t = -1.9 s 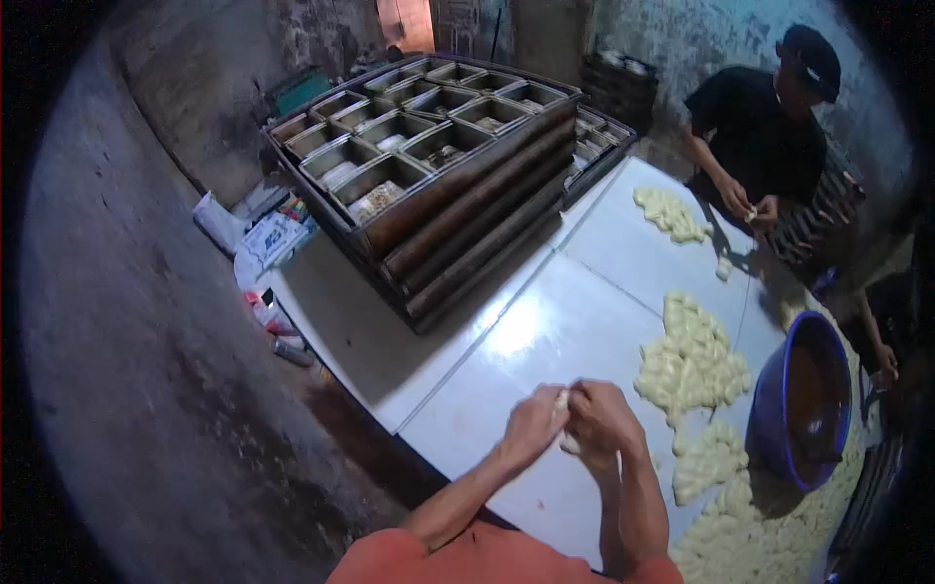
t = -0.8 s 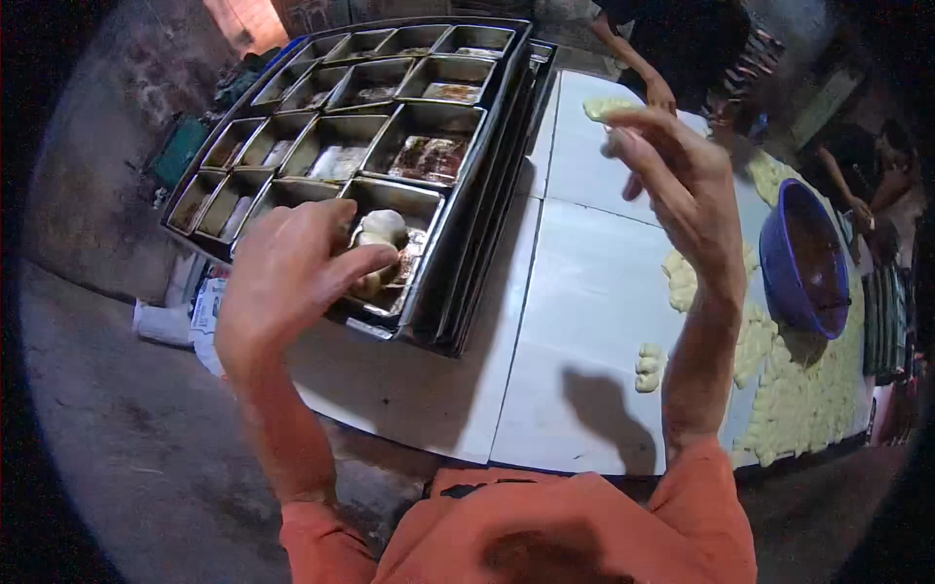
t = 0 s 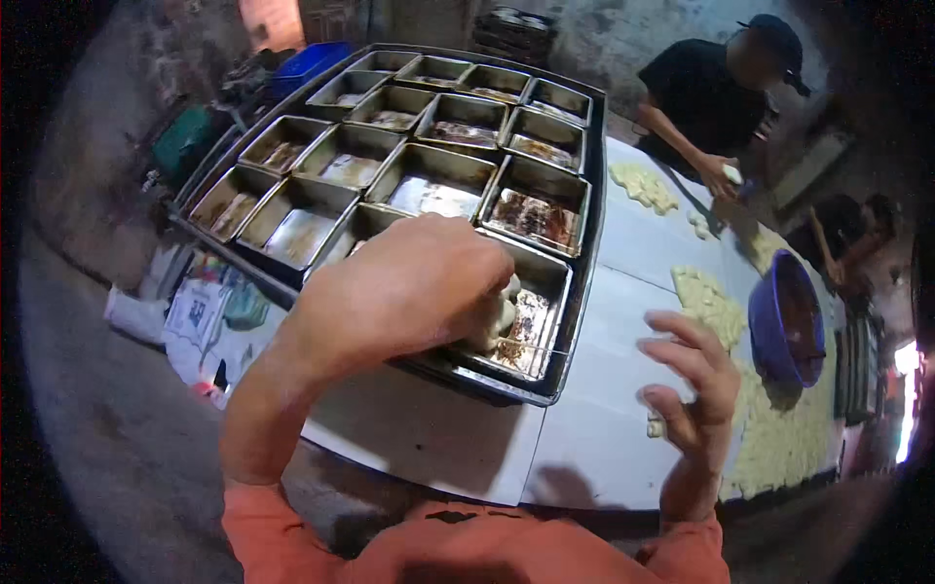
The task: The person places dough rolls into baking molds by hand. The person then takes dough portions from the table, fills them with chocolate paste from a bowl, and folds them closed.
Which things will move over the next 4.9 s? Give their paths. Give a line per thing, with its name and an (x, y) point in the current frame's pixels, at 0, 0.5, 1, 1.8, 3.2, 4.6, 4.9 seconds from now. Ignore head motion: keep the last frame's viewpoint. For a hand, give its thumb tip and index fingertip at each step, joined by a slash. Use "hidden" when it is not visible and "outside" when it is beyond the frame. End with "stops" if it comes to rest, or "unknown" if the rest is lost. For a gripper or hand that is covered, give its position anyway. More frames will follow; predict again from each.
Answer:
row of three dough rolls: (683, 416) (683, 416) (683, 416) (683, 416) hidden (703, 395) (392, 188)
left hand: (478, 308)/(490, 284) (493, 312)/(503, 279) (467, 315)/(479, 283) (473, 347)/(486, 292) (313, 270)/(298, 224) (317, 252)/(338, 163) (245, 219)/(243, 164)
right hand: (625, 394)/(644, 341) (544, 335)/(548, 315) (519, 333)/(527, 322) (703, 307)/(703, 298) (354, 243)/(404, 245) (711, 360)/(704, 360) (386, 192)/(429, 195)

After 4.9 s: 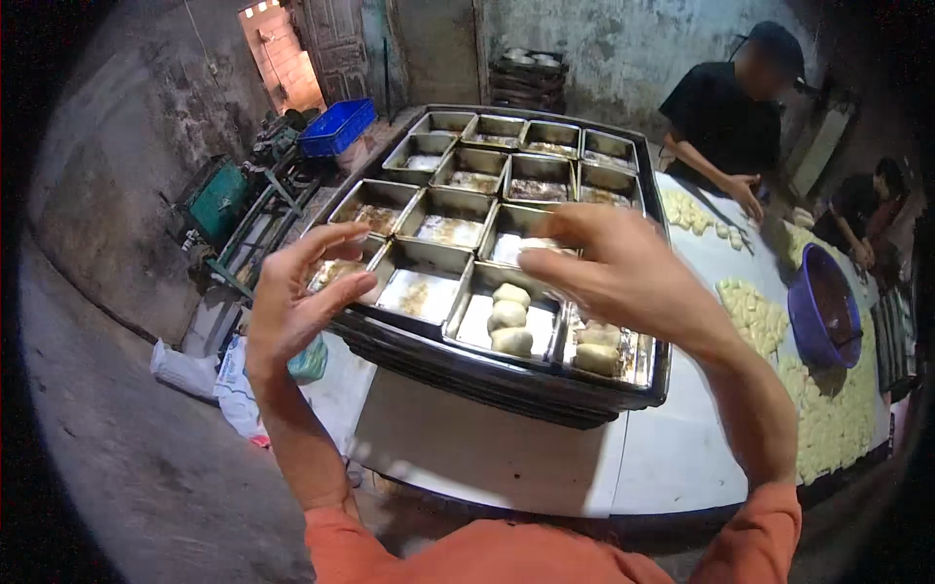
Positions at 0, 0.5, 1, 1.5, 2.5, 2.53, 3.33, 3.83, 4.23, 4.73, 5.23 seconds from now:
row of three dough rolls: (542, 248) (428, 290) (431, 274) (431, 274) (431, 274) (431, 274) (431, 274) hidden hidden hidden hidden
row of three dough rolls: (764, 417) (764, 417) (764, 417) (764, 417) (344, 269) (342, 273) (517, 286) hidden hidden hidden hidden
narrow strip of dough portions: hidden hidden hidden hidden hidden hidden (798, 446) (798, 446) (798, 446) (793, 442) (698, 337)
left hand: (373, 276)/(361, 224) (374, 278)/(364, 250) (418, 264)/(401, 228) (368, 250)/(371, 238) (255, 401)/(247, 391) (257, 409)/(250, 400) (395, 451)/(400, 427) (741, 474)/(741, 458) (801, 441)/(801, 411) (789, 426)/(791, 413) (686, 362)/(660, 343)
right hand: (528, 250)/(549, 249) (407, 251)/(420, 248) (786, 285)/(784, 282) (747, 405)/(769, 396) (361, 280)/(343, 274) (362, 282)/(344, 278) (714, 335)/(709, 314) (784, 488)/(785, 490) (779, 476)/(786, 473) (792, 473)/(797, 468) (732, 360)/(731, 341)

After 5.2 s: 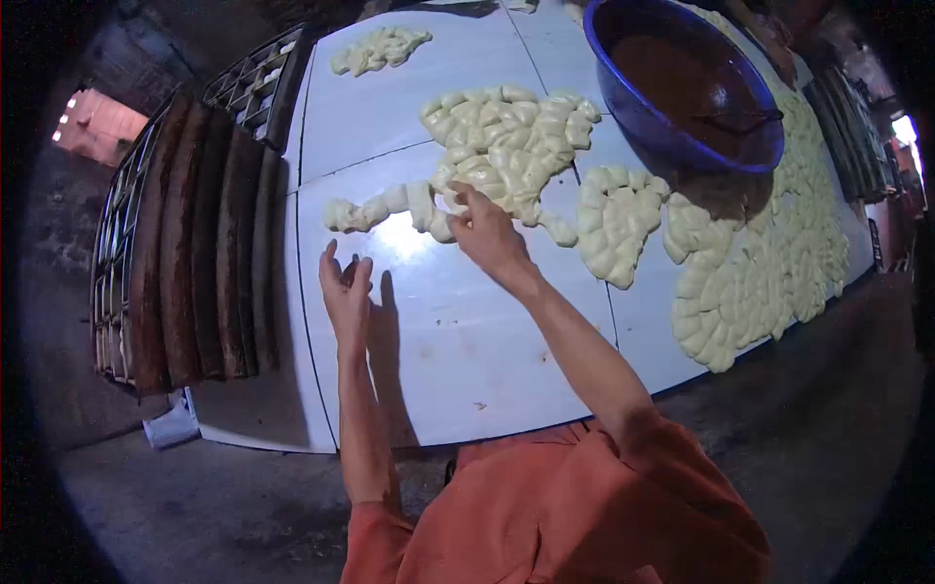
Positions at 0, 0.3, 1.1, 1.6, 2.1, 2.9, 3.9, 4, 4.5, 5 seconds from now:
wide strip of dough portions: (698, 333) (698, 333) (689, 336) (684, 345) (577, 376) (371, 277) (360, 285) stops
small dough portion: hidden hidden hidden hidden hidden (414, 265) (516, 281) (531, 279) (633, 257) (717, 130)
left hand: (369, 249)/(342, 236) (384, 241)/(362, 215) (690, 313)/(665, 269) (694, 317)/(670, 287) (568, 380)/(573, 349) (354, 303)/(334, 281) (509, 295)/(491, 273) (527, 292)/(517, 281) (641, 256)/(610, 205) (634, 240)/(611, 201)
right hand: (460, 212)/(457, 182) (458, 237)/(451, 222) (704, 343)/(718, 349) (699, 354)/(703, 345) (602, 400)/(587, 357) (414, 275)/(430, 243) (529, 271)/(518, 247) (537, 278)/(528, 252) (625, 253)/(625, 237) (724, 113)/(720, 111)

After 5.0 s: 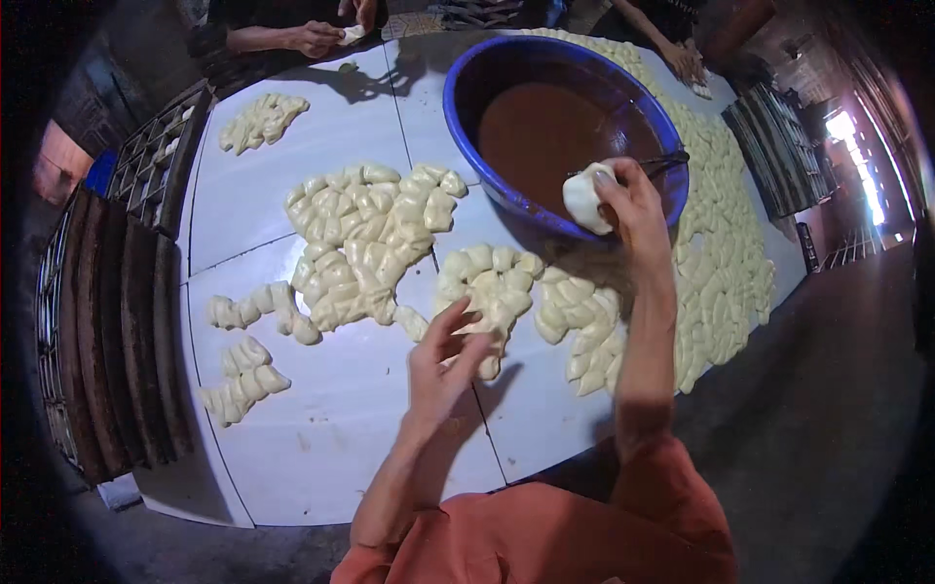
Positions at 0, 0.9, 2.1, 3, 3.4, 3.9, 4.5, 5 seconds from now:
small dough portion: (587, 199) (512, 278) (348, 420) (355, 425) (366, 419) hidden hidden (363, 416)
small dough portion: (272, 380) (272, 380) (272, 380) (272, 380) (272, 380) (270, 374) (375, 385) (465, 369)
left hand: (487, 338)/(463, 294) (478, 316)/(493, 296) (338, 386)/(356, 378) (349, 407)/(358, 402) (358, 424)/(352, 401) (274, 393)/(262, 374) (367, 387)/(364, 373) (493, 371)/(450, 308)
right hand: (595, 179)/(593, 174) (524, 226)/(518, 226) (359, 408)/(352, 396) (352, 401)/(364, 394) (370, 400)/(374, 393) (274, 376)/(283, 360) (380, 379)/(376, 355) (472, 354)/(473, 326)

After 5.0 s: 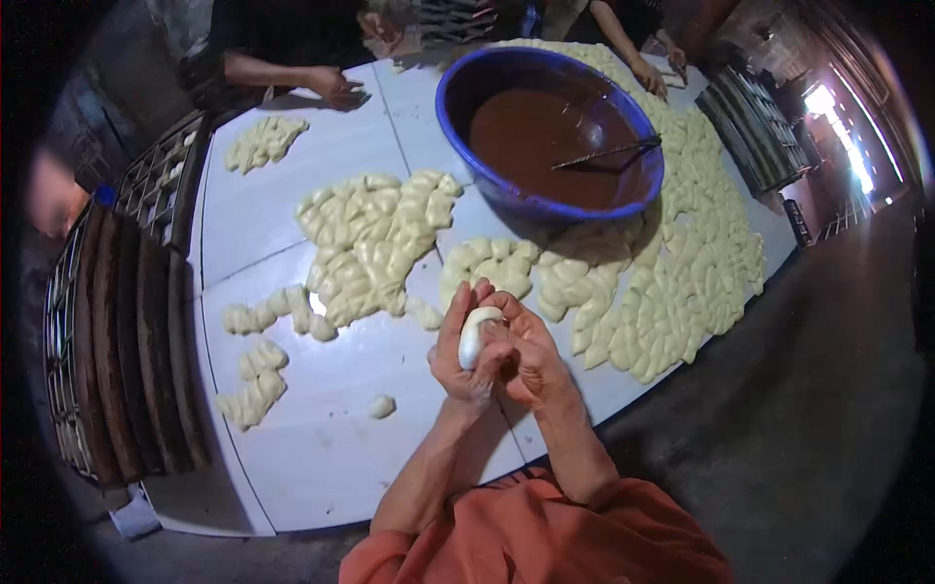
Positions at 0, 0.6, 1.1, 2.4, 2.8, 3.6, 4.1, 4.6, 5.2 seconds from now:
small dough portion: (476, 334) (536, 190) (489, 263) (352, 379) (372, 384) stops
small dough portion: (272, 383) (272, 383) (272, 383) (272, 383) (272, 383) (287, 345) (376, 367) (491, 320) (538, 190)
left hand: (502, 334)/(458, 282) (454, 331)/(451, 316) (464, 282)/(480, 271) (337, 377)/(346, 359) (353, 374)/(361, 363) (279, 365)/(259, 341) (368, 354)/(367, 348) (519, 332)/(487, 271) (469, 316)/(462, 300)
right hand: (482, 320)/(480, 298) (541, 191)/(531, 181) (484, 215)/(479, 209) (341, 376)/(346, 360) (356, 386)/(355, 369) (288, 346)/(291, 332) (378, 347)/(379, 324) (496, 309)/(498, 296) (536, 190)/(538, 182)

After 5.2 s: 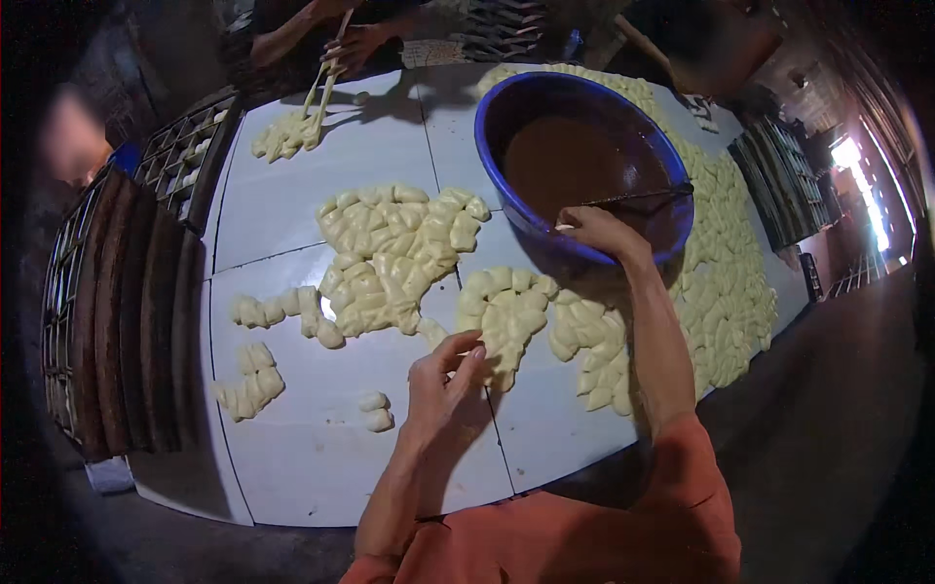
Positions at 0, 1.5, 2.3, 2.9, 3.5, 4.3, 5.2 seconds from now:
small dough portion: (564, 228) (577, 211) (372, 357) (358, 368) (359, 393) stops
small dough portion: (270, 381) (270, 381) (270, 381) (270, 381) (270, 381) (262, 357) (456, 359)
left hand: (479, 349)/(475, 331) (402, 361)/(411, 349) (369, 356)/(375, 339) (362, 374)/(365, 356) (343, 368)/(361, 361) (281, 372)/(251, 348) (435, 355)/(426, 330)
right hand: (562, 226)/(564, 217) (569, 183)/(565, 188) (385, 372)/(378, 343) (373, 383)/(364, 364) (356, 392)/(354, 372) (267, 353)/(267, 336) (448, 362)/(458, 341)

